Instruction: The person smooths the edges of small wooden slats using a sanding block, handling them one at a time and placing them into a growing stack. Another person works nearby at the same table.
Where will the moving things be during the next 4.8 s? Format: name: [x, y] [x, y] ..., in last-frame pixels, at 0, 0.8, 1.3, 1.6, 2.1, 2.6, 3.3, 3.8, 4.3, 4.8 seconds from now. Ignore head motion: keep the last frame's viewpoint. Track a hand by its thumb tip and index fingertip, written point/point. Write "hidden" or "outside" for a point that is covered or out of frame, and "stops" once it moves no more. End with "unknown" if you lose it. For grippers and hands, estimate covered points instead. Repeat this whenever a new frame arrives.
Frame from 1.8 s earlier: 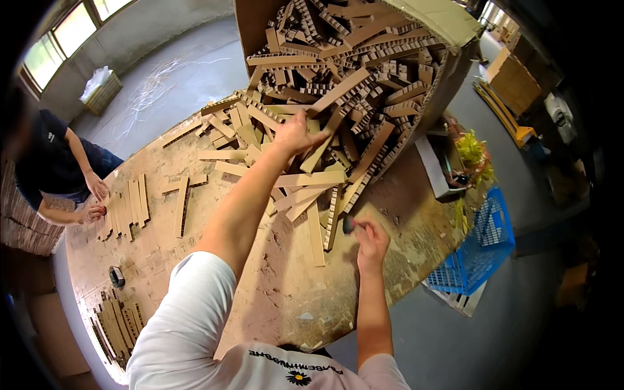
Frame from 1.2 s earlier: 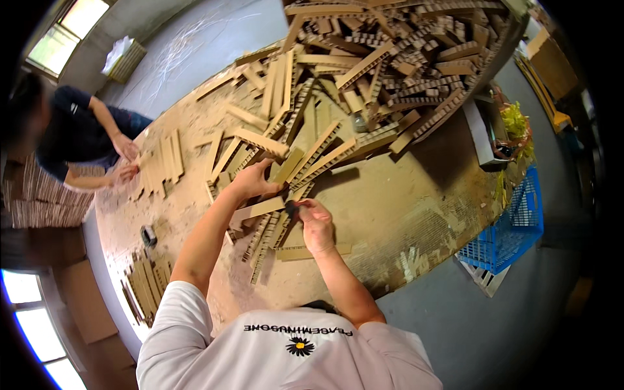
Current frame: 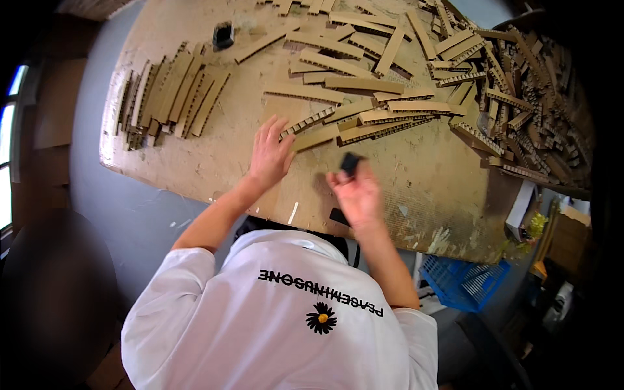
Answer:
small red and black block: [350, 164] [345, 164] [301, 130] [297, 129] [292, 130] [292, 131] [298, 142] [298, 144] [299, 145] [316, 106]
brown slat: [314, 138] [305, 162] [282, 143] [282, 144] [278, 144] [283, 145] [281, 145] [281, 145] [286, 147] [255, 139]
brown slat: [306, 123] [306, 147] [284, 132] [284, 133] [280, 133] [283, 134] [283, 136] [283, 136] [291, 136] [255, 129]
left hand: [291, 154]/[293, 138] [287, 171]/[287, 149] [274, 152]/[267, 124] [275, 154]/[268, 125] [275, 153]/[268, 134] [270, 158]/[272, 149] [266, 155]/[270, 148] [271, 156]/[272, 148] [280, 157]/[278, 133] [244, 148]/[237, 122]
right hand: [364, 169]/[358, 165] [352, 166]/[351, 159] [301, 132]/[304, 126] [296, 133]/[298, 126] [294, 133]/[294, 128] [295, 132]/[295, 128] [299, 144]/[300, 140] [302, 147]/[300, 141] [301, 147]/[298, 142] [311, 107]/[315, 102]

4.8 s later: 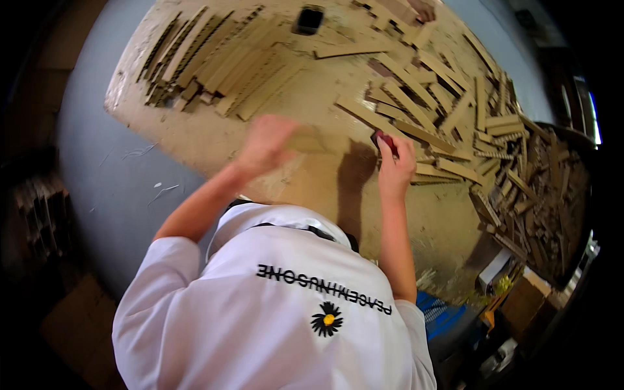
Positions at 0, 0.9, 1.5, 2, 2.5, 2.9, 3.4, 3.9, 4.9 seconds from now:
small red and black block: [384, 141] [380, 123] [383, 120] [403, 151] [366, 149] [345, 144] [342, 143] [343, 144] [402, 232]
brown slat: [351, 50] [351, 50] [351, 50] [348, 47] [334, 140] [328, 136] [326, 134] [330, 134] hidden
left hand: [289, 147]/[295, 121] [348, 117]/[358, 105] [334, 113]/[343, 102] [327, 65]/[331, 47] [311, 140]/[322, 129] [314, 138]/[324, 129] [315, 140]/[324, 128] [312, 140]/[320, 130] [348, 161]/[370, 154]
right hand: [379, 141]/[385, 138] [377, 124]/[381, 121] [384, 122]/[388, 118] [402, 151]/[405, 148] [365, 152]/[370, 147] [344, 146]/[347, 142] [343, 147]/[345, 143] [343, 145]/[346, 143] [402, 233]/[402, 231]

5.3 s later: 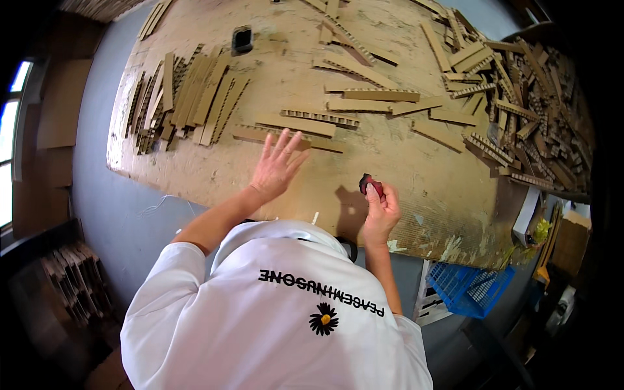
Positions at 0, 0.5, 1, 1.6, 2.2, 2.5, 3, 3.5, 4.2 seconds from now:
small red and black block: [371, 186] [354, 182] [357, 172] [361, 171] [362, 164] [355, 152] [339, 151] [333, 150] [333, 149]
brown slat: [265, 136] [275, 162] [306, 176] stops
brown slat: [308, 143] [308, 143] [311, 148] [298, 162] stops
brown slat: [295, 124] [295, 124] [295, 124] [295, 124] [315, 155] stops
brown slat: [320, 116] [320, 116] [320, 116] [325, 117] [318, 145] [307, 143] stops
left hand: [293, 167]/[303, 150] [263, 165]/[265, 153] [299, 152]/[302, 142] [297, 119]/[303, 109] [292, 147]/[299, 130] [295, 150]/[291, 126] [309, 165]/[312, 141] stops
right hand: [369, 187]/[371, 185] [352, 183]/[356, 178] [356, 174]/[359, 170] [361, 171]/[363, 167] [359, 164]/[362, 162] [351, 151]/[354, 149] [337, 151]/[341, 146] [332, 151]/[334, 147] [334, 149]/[336, 144]

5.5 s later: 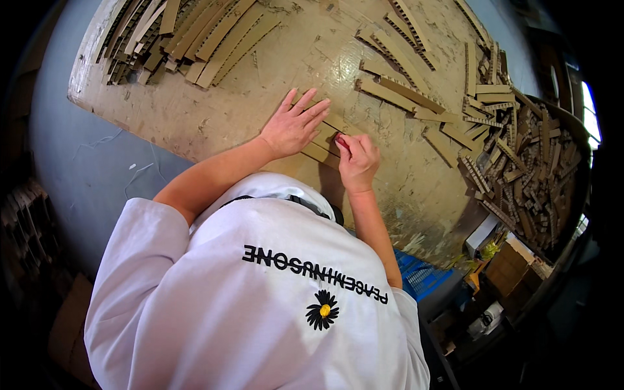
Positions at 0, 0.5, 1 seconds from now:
small red and black block: [341, 142] [341, 140] [357, 153]
right hand: [340, 143]/[342, 140] [340, 142]/[343, 138] [357, 155]/[362, 150]

